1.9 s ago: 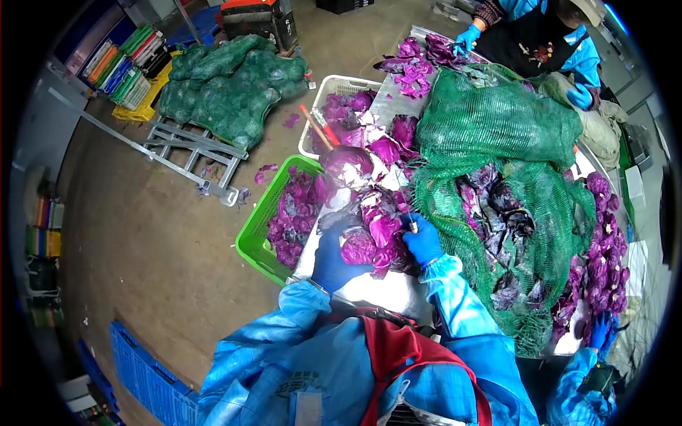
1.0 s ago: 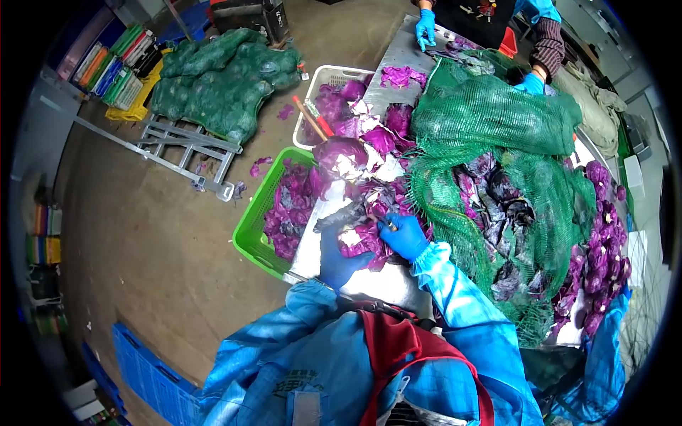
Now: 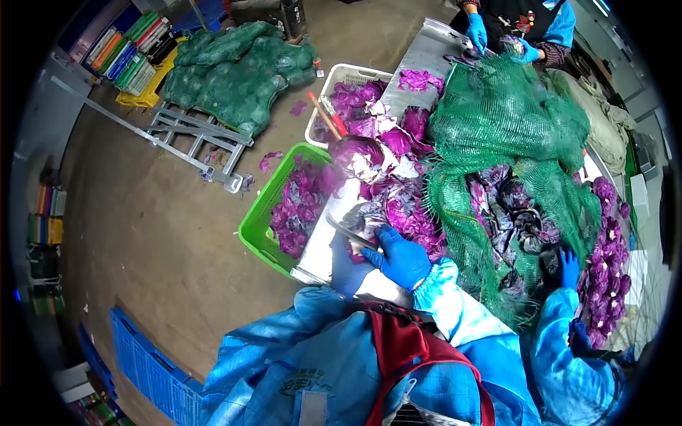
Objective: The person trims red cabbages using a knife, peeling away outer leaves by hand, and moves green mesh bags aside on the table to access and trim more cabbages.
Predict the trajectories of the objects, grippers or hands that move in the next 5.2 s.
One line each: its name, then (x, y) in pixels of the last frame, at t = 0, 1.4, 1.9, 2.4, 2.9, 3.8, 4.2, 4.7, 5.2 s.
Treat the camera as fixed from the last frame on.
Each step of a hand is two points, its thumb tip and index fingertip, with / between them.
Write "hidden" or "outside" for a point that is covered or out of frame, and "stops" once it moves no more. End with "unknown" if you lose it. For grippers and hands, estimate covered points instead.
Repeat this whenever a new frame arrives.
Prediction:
curved knife: (355, 236) (423, 205) (395, 220) (414, 230) (427, 217) (389, 235) (425, 217) (405, 239) (446, 243)
red cabbage: (360, 239) (369, 240) (386, 239) (394, 237) (402, 238) (378, 252) (389, 265) (393, 270) (367, 234)
left hand: (374, 251)/(356, 224) (386, 259)/(358, 222) (402, 264)/(385, 216) (406, 263)/(392, 218) (410, 264)/(397, 219) (394, 276)/(377, 225) (394, 291)/(389, 239) (391, 292)/(404, 251) (339, 230)/(359, 215)
right hand: (366, 253)/(378, 230) (419, 217)/(416, 213) (395, 248)/(407, 223) (408, 250)/(415, 229) (424, 236)/(427, 232) (398, 258)/(403, 236) (423, 243)/(427, 240) (412, 258)/(413, 251) (429, 246)/(438, 225)

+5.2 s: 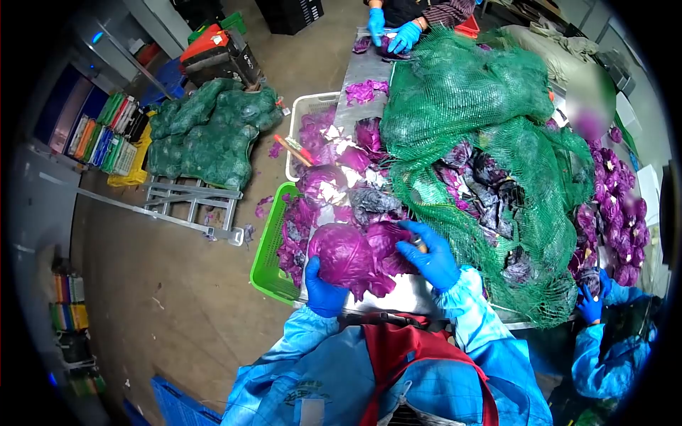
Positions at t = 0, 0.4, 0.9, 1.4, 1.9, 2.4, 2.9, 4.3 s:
curved knife: (415, 241) (411, 242) (498, 297) (559, 308) (558, 283) (498, 257) (498, 268) (503, 236)
red cabbage: (340, 253) (359, 254) (478, 232) (598, 219) hidden hidden hidden hidden
bunch of loose cabbage leaves: (384, 250) (384, 250) (384, 250) (384, 250) (384, 250) (380, 253) (318, 186) hidden
left hand: (311, 257)/(330, 238) (378, 265)/(375, 239) (462, 207)/(481, 218) (598, 203)/(597, 213) (518, 228)/(514, 229) (410, 301)/(416, 275) (327, 210)/(324, 196) (480, 247)/(479, 203)
right hand: (397, 249)/(403, 226) (397, 254)/(394, 232) (512, 262)/(502, 249) (553, 310)/(547, 303) (550, 289)/(542, 284) (485, 270)/(476, 265) (487, 274)/(478, 270) (500, 231)/(494, 235)

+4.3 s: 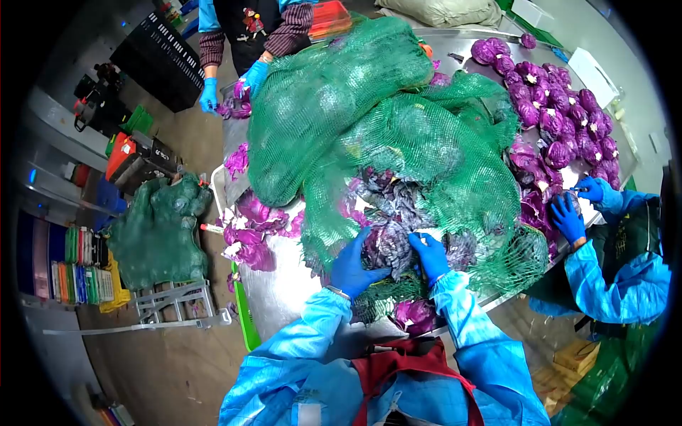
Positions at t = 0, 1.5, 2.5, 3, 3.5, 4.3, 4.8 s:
curved knife: (419, 239) (321, 319) (306, 288) (334, 272) (313, 314) (301, 307) (295, 313)
red cabbage: (388, 247) (294, 328) (296, 312) (292, 316) (291, 325) stops
left hand: (387, 270)/(367, 228) (306, 337)/(275, 319) (298, 330)/(273, 306) (306, 324)/(277, 309) (306, 335)/(273, 318) (297, 328)/(265, 318) (292, 336)/(268, 320)
right hand: (411, 237)/(411, 240) (331, 334)/(335, 322) (315, 301)/(311, 278) (333, 284)/(331, 278) (306, 330)/(313, 302) (306, 319)/(304, 300) (291, 325)/(289, 305)

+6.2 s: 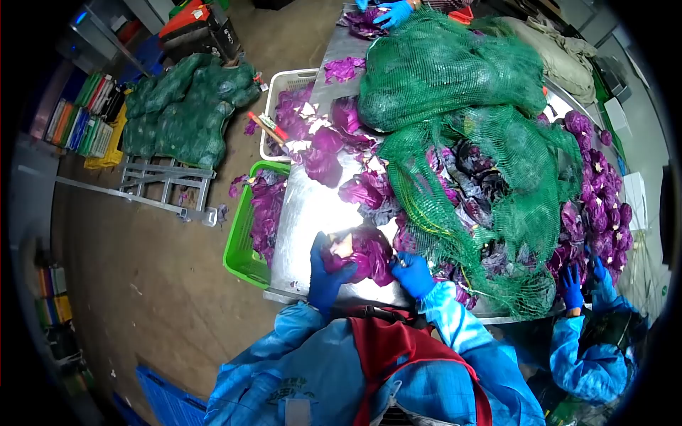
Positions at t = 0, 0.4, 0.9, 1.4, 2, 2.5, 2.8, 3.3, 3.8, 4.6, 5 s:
curved knife: (397, 257) (376, 243) (394, 212) (415, 221) (392, 220) (378, 252) (386, 245) (406, 233) (379, 241) (394, 237) (423, 240)
red cabbage: (346, 253) (355, 256) (357, 255) (349, 265) (356, 258) (365, 254) (368, 249) (356, 250) (370, 247) (385, 251) (386, 257)
left hand: (352, 267)/(322, 236) (366, 281)/(341, 230) (360, 276)/(346, 236) (361, 284)/(333, 246) (364, 282)/(343, 239) (379, 279)/(354, 235) (384, 273)/(359, 235) (367, 269)/(341, 238) (385, 274)/(362, 232) (397, 274)/(385, 231) (386, 283)/(380, 232)
right hand: (393, 265)/(393, 262) (376, 257)/(379, 231) (395, 223)/(395, 218) (410, 229)/(418, 215) (386, 226)/(391, 220) (383, 273)/(396, 249) (389, 261)/(399, 238) (404, 242)/(406, 231) (378, 259)/(392, 227) (396, 259)/(404, 242) (415, 249)/(417, 243)

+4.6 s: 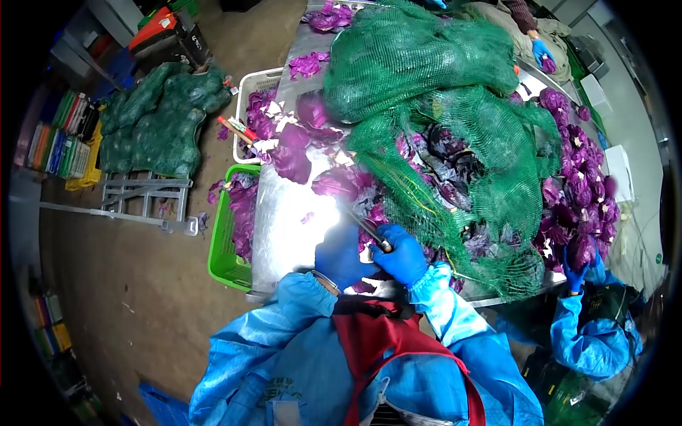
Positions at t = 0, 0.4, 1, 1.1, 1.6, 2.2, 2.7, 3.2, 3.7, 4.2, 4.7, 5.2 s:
curved knife: (368, 228) (400, 228) (369, 219) (381, 224) (358, 230) (377, 214) (328, 237) (337, 216) (383, 180) (340, 221) (401, 215) (364, 226)
red cabbage: (360, 243) (361, 248) (356, 254) (350, 253) (347, 253) (330, 263) (321, 262) (321, 256) (310, 252) (322, 244) (294, 229) (321, 234)
left hand: (375, 265)/(358, 223) (364, 275)/(352, 224) (360, 277)/(347, 230) (354, 279)/(339, 230) (353, 263)/(331, 233) (339, 283)/(319, 241) (332, 280)/(306, 238) (328, 279)/(306, 234) (313, 262)/(287, 238) (329, 251)/(305, 221) (259, 238)/(288, 219) (278, 228)/(321, 221)
right hand: (372, 249)/(379, 232) (392, 238)/(394, 232) (371, 236)/(377, 230) (376, 234)/(379, 228) (358, 241)/(363, 233) (377, 228)/(379, 221) (333, 250)/(335, 243) (344, 234)/(346, 231) (383, 202)/(390, 191) (341, 240)/(343, 225) (391, 219)/(393, 216) (352, 230)/(351, 225)

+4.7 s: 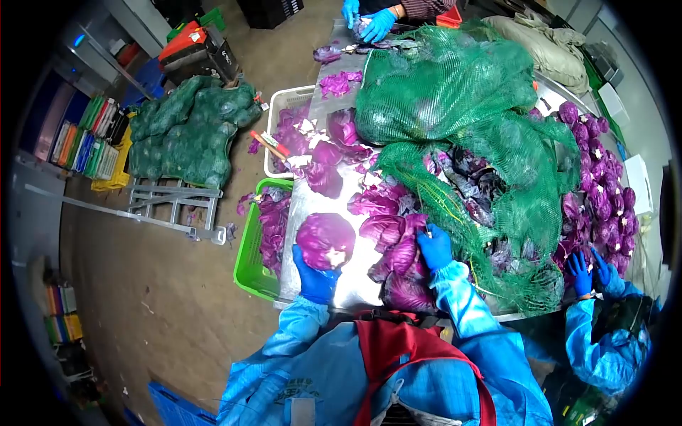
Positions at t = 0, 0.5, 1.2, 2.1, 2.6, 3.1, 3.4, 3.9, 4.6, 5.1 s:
curved knife: (426, 230) (392, 239) (491, 266) (550, 278) (514, 237) (516, 253) (417, 262) (363, 262) (369, 235) (376, 246)
red cabbage: (325, 241) (351, 245) (425, 233) hidden hidden hidden hidden hidden hidden hidden
red cabbage: hidden hidden hidden hidden (475, 150) (474, 176) (362, 243) (339, 259) (334, 251) (331, 255)
left hand: (291, 248)/(320, 231) (310, 237)/(351, 233) (449, 261)/(453, 234) (557, 209)/(557, 215) (479, 164)/(466, 144) (481, 207)/(455, 162) (372, 263)/(339, 226) (350, 267)/(324, 245) (339, 261)/(318, 232) (337, 261)/(313, 240)
right hand: (417, 234)/(418, 231) (380, 241)/(379, 238) (486, 256)/(477, 252) (537, 284)/(528, 284) (502, 248)/(494, 249) (503, 259)/(498, 259) (410, 274)/(417, 266) (368, 281)/(373, 272) (362, 248)/(361, 237) (367, 251)/(372, 236)

